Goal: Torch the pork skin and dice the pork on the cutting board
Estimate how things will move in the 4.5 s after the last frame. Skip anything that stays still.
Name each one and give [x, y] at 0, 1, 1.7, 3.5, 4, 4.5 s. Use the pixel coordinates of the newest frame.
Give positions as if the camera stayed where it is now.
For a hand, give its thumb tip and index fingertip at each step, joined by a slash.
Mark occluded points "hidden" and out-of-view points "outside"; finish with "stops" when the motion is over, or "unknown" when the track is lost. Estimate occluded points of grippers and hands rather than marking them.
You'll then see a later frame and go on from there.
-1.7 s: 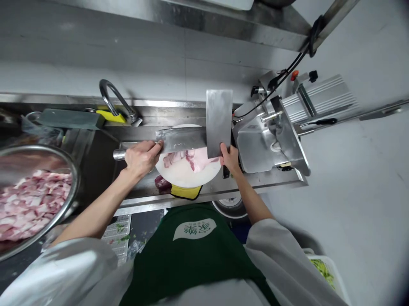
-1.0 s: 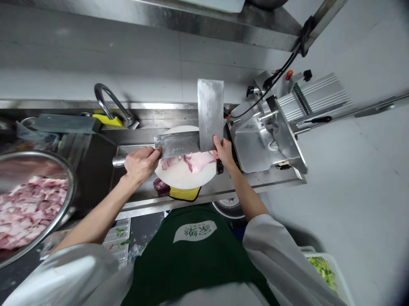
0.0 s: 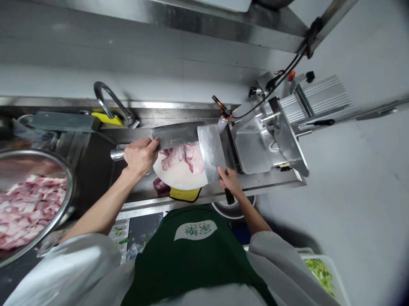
wide cleaver with black handle: [213, 155] [214, 155] [216, 157] [224, 127] [226, 137] [221, 158]
narrow cleaver with steel handle: [176, 135] [175, 126] [179, 127] [189, 141] [191, 132] [194, 134]
left hand: [159, 146]/[159, 144] [159, 147]/[158, 142] [173, 153]/[172, 152] [176, 154]/[177, 156] [176, 151]/[174, 156] [177, 146]/[175, 154]
right hand: [217, 166]/[223, 176] [221, 176]/[218, 164] [218, 175]/[217, 164] [228, 152]/[219, 157] [230, 151]/[221, 156] [231, 160]/[221, 165]

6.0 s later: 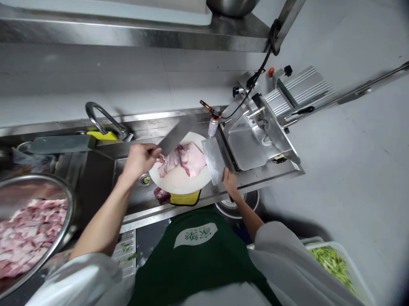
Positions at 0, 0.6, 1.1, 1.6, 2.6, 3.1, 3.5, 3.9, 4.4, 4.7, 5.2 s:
wide cleaver with black handle: hidden [222, 159] [249, 152] [250, 147] stops
narrow cleaver with steel handle: [175, 136] [168, 141] [175, 155] [211, 153] [217, 156] [193, 178] [198, 173] [193, 176] [225, 173] [228, 174] [221, 173]
marbled red pork piece: [171, 162] [171, 162] [171, 162] [171, 162] [171, 153] [164, 152] [162, 146] [171, 156] [170, 152] [169, 149] [169, 153]
left hand: [161, 150]/[160, 155] [150, 162]/[146, 157] [164, 172]/[158, 165] [202, 168]/[199, 162] [180, 162]/[175, 154] [160, 149]/[159, 147] [156, 143]/[155, 140] [171, 166]/[161, 156] unknown

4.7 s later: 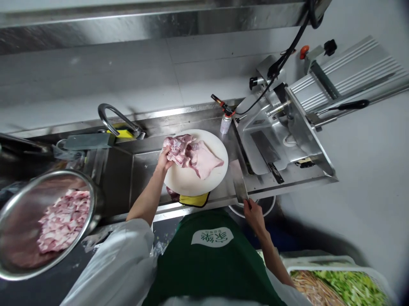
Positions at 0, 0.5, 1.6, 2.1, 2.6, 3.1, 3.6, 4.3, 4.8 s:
narrow cleaver with steel handle: [238, 181] [231, 180] hidden [228, 174] [225, 172] [221, 169] [221, 168] [189, 168] [223, 159]
marbled red pork piece: [178, 150] [179, 154] [169, 167] [179, 169] [188, 172] [184, 174] [179, 173] stops
left hand: [172, 145]/[175, 146] [175, 162]/[174, 154] [159, 167]/[157, 166] unknown

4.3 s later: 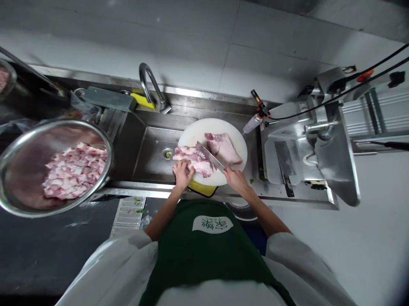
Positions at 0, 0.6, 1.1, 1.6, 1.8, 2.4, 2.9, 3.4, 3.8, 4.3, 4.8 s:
narrow cleaver with steel handle: [211, 157] [246, 158] [244, 164] [243, 169] [242, 167] [257, 180] [250, 165] [218, 156] [217, 155] [220, 161] [209, 143]
pork slab with pale skin: [225, 148] [223, 152] [215, 139] [138, 157] [152, 163] stops
marbled red pork piece: [193, 160] [192, 159] [192, 159] [192, 159] [195, 159] [213, 146] [211, 159] [209, 159] [210, 160] [212, 163] [207, 160]
left hand: [193, 167]/[191, 163] [217, 164]/[218, 150] [214, 140]/[215, 135] [152, 163]/[147, 163] [184, 169]/[186, 158] [218, 139]/[218, 140] [205, 167]/[202, 163] [213, 160]/[213, 157] [212, 156]/[212, 153] [211, 157]/[212, 154] [203, 159]/[204, 155]
right hand: [224, 172]/[227, 172] [248, 177]/[247, 180] unknown

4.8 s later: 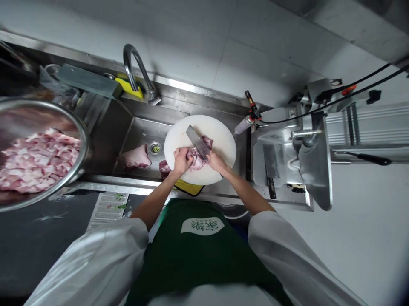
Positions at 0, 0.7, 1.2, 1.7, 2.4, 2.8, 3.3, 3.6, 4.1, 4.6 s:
narrow cleaver with steel handle: [197, 141] [186, 125] [191, 130] [215, 168] [235, 165] [239, 172] [240, 178] [235, 172] [232, 173] [205, 162]
marbled red pork piece: [196, 158] [192, 163] [193, 163] [193, 160] [195, 159] [196, 163] [194, 158] [190, 148] [199, 163] [200, 166]
small pork offcut: [207, 143] [202, 152] [204, 145] [204, 145] [204, 145] [204, 142] [203, 124] stops
left hand: [190, 157]/[192, 153] [186, 160]/[189, 160] [186, 163]/[189, 159] [190, 163]/[183, 152] [196, 173]/[198, 170] [209, 146]/[210, 138] [203, 167]/[203, 155] [196, 147]/[193, 143] [194, 170]/[193, 162] [202, 164]/[196, 152]
right hand: [207, 156]/[208, 156] [195, 137]/[197, 138] [205, 153]/[207, 153] [223, 181]/[225, 183] [237, 182]/[236, 185] [240, 190]/[238, 193] [240, 196]/[238, 199] [238, 190]/[236, 193] [235, 188]/[233, 191] [213, 177]/[212, 179]

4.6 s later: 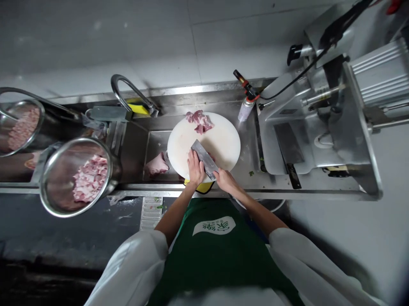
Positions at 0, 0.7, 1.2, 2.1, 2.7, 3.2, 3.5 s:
narrow cleaver with steel handle: [204, 159] [212, 166] [193, 144] [186, 142] [184, 134] [192, 159] [187, 153]
marbled red pork piece: [202, 163] [202, 158] [200, 161] [194, 160] [191, 158] [194, 156] [195, 157]
left hand: [201, 161]/[195, 150] [199, 161]/[195, 150] [197, 160]/[193, 150] [193, 162]/[194, 154] [185, 170]/[189, 164] [194, 164]/[196, 165] [193, 164]/[195, 167]
right hand: [214, 172]/[216, 174] [219, 179]/[221, 182] [203, 157]/[203, 152] [194, 153]/[198, 153] [191, 145]/[195, 146] [202, 174]/[204, 174] [196, 167]/[200, 167]

